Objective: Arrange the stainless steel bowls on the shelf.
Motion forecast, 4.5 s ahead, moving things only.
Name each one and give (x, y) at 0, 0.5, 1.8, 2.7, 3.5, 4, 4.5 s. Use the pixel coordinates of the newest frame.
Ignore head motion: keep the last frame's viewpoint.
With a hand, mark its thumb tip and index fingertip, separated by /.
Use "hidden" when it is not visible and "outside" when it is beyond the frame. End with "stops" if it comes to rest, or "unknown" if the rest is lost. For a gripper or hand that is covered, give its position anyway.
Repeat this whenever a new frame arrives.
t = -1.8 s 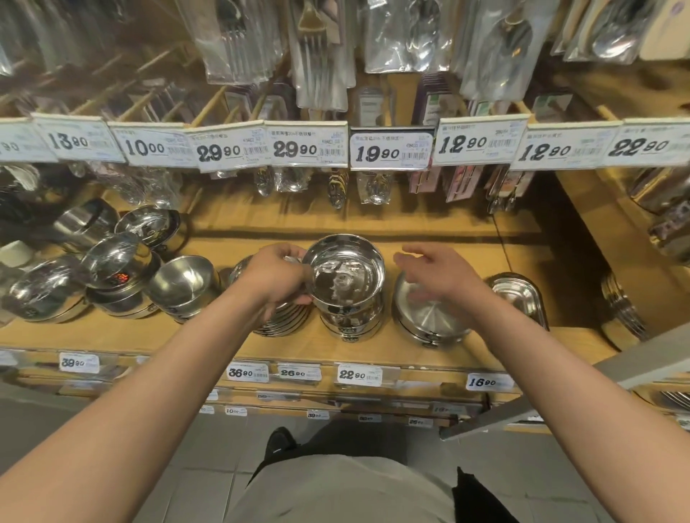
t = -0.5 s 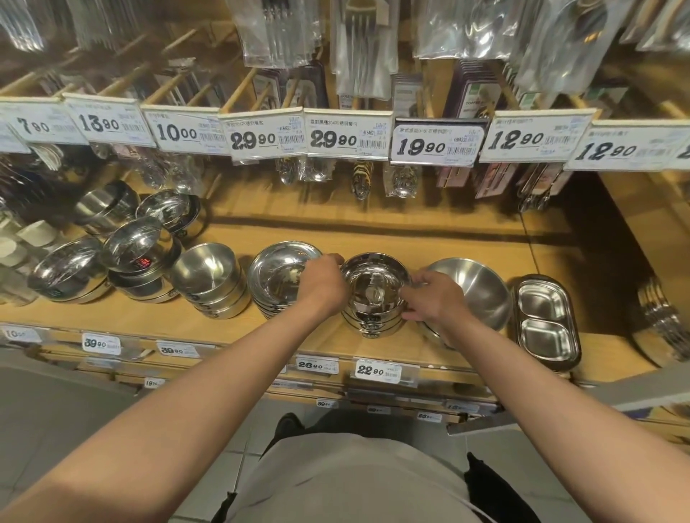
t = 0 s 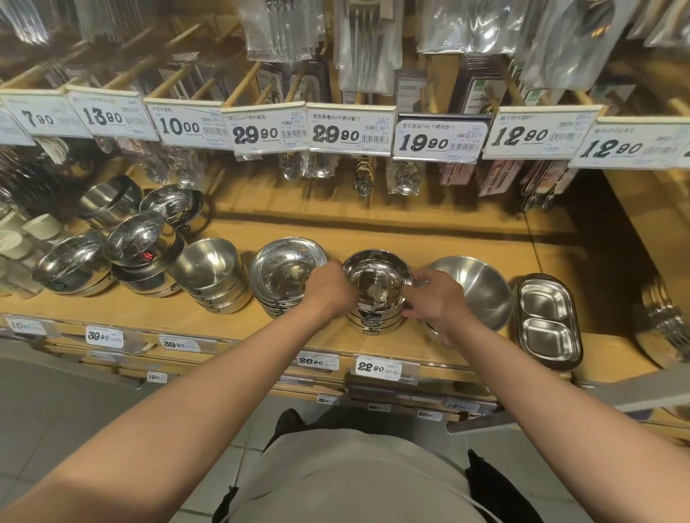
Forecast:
left hand: (340, 292)/(341, 277) (339, 290)/(341, 276) (227, 302)/(234, 304) (347, 285)/(346, 299) (347, 297)/(344, 304) (349, 298)/(350, 303) (343, 290)/(344, 296)
right hand: (401, 290)/(403, 278) (405, 289)/(401, 276) (420, 312)/(409, 312) (408, 287)/(410, 308) (401, 293)/(399, 302) (399, 295)/(402, 305) (406, 288)/(400, 305)

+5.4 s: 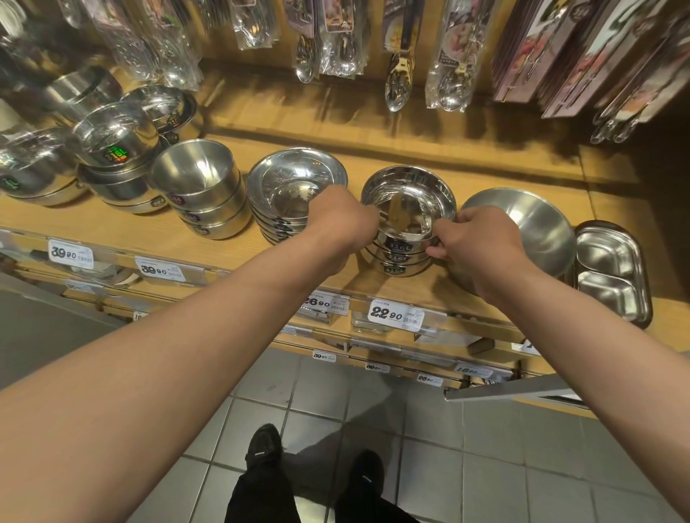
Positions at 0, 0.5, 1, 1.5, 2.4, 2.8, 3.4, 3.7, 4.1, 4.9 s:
polished steel bowl with hologram sticker: (113, 136) (113, 136) (113, 136) (113, 136) (111, 135) (141, 89) (162, 110) (153, 114) (188, 108) (290, 147)
small brushed steel bowl: hidden hidden hidden hidden hidden (91, 136) (100, 143) (110, 151) (101, 121) (166, 126)
left hand: (365, 214)/(363, 224) (349, 209)/(350, 231) (26, 166)/(51, 172) outside outside/(9, 115) (66, 120)/(55, 126) (113, 141)/(93, 143) (115, 133)/(109, 143) (104, 121)/(109, 115) (139, 141)/(143, 145)
right hand: (440, 226)/(435, 239) (451, 208)/(446, 229) (328, 167)/(321, 201) (123, 130)/(118, 144) (129, 120)/(153, 130) (176, 93)/(177, 97) (191, 141)/(192, 137) (188, 154)/(175, 143) (222, 143)/(220, 139) (327, 188)/(323, 175)

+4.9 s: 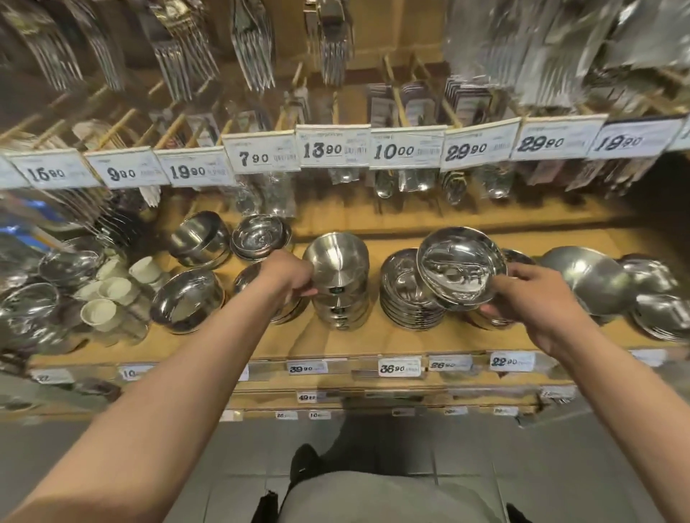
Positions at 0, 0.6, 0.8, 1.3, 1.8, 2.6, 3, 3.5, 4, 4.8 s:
polished steel bowl with hologram sticker: (460, 267) (460, 268) (466, 269) (467, 272) (464, 270) (492, 268) (542, 267) (523, 255) (519, 261) (520, 265)
left hand: (307, 274)/(308, 276) (310, 285)/(309, 286) (309, 284)/(312, 286) (312, 287)/(310, 287) (313, 287)/(310, 285) (308, 255)/(300, 268) (457, 254)/(452, 263) (484, 257)/(476, 259) (491, 260)/(487, 269) (473, 260)/(483, 268)
right hand: (483, 287)/(480, 279) (481, 286)/(478, 283) (487, 290)/(483, 287) (492, 292)/(486, 288) (489, 291)/(484, 289) (516, 288)/(511, 285) (572, 284)/(565, 288) (550, 265)/(555, 258) (542, 257)/(542, 261) (545, 267)/(548, 270)

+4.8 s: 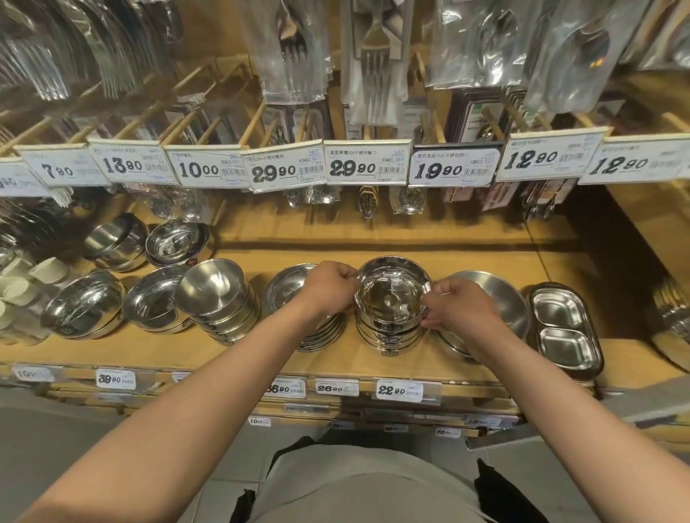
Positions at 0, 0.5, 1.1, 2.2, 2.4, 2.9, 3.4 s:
left hand: (355, 282)/(362, 291) (357, 281)/(365, 288) (359, 279)/(354, 305) (358, 298)/(364, 312) (356, 296)/(364, 310) (354, 296)/(359, 313) (184, 302)/(198, 302)
right hand: (423, 295)/(425, 298) (422, 298)/(426, 301) (420, 298)/(425, 302) (427, 302)/(426, 305) (428, 304)/(425, 304) (421, 303)/(427, 306) (375, 273)/(376, 269)

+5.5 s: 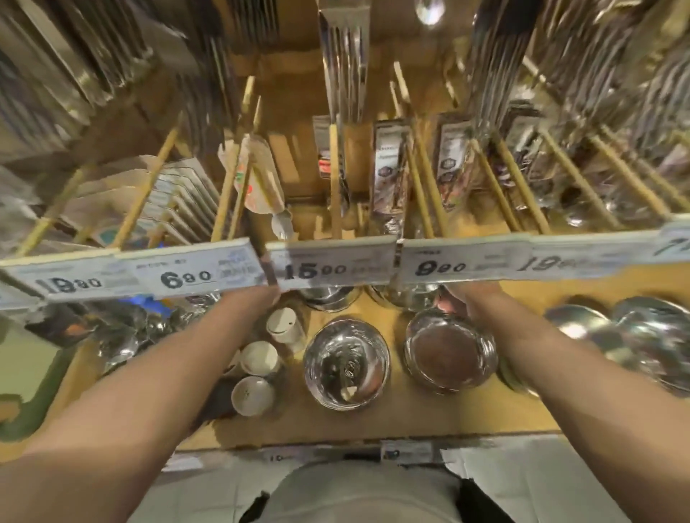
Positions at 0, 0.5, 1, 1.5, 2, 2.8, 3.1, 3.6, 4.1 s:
polished steel bowl: hidden (414, 304) (415, 309) (468, 297) (607, 362) outside outside outside outside
small brushed steel bowl: (326, 292) (326, 287) (327, 281) (359, 310) (445, 404) outside (627, 443) (615, 343) (602, 340)

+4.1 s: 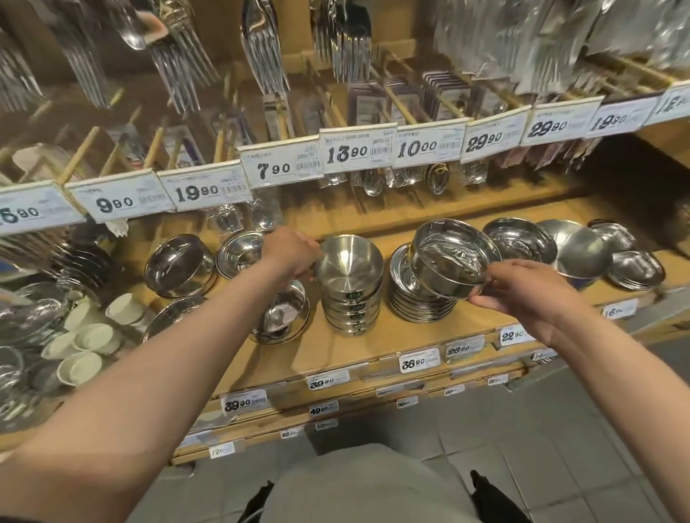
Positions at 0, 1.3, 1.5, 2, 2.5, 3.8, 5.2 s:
polished steel bowl: (454, 258) (461, 267) (460, 268) (502, 251) (561, 244) (518, 232) (510, 235)
left hand: (321, 256)/(319, 256) (322, 262)/(325, 257) (324, 260)/(324, 261) (399, 206)/(399, 211) (522, 239)/(528, 242) (495, 230)/(499, 236) (412, 256)/(417, 261)
right hand: (480, 277)/(478, 277) (490, 292)/(487, 288) (489, 293)/(484, 288) (534, 277)/(528, 272) (634, 228)/(613, 252) (548, 220)/(544, 231) (568, 203)/(573, 206)

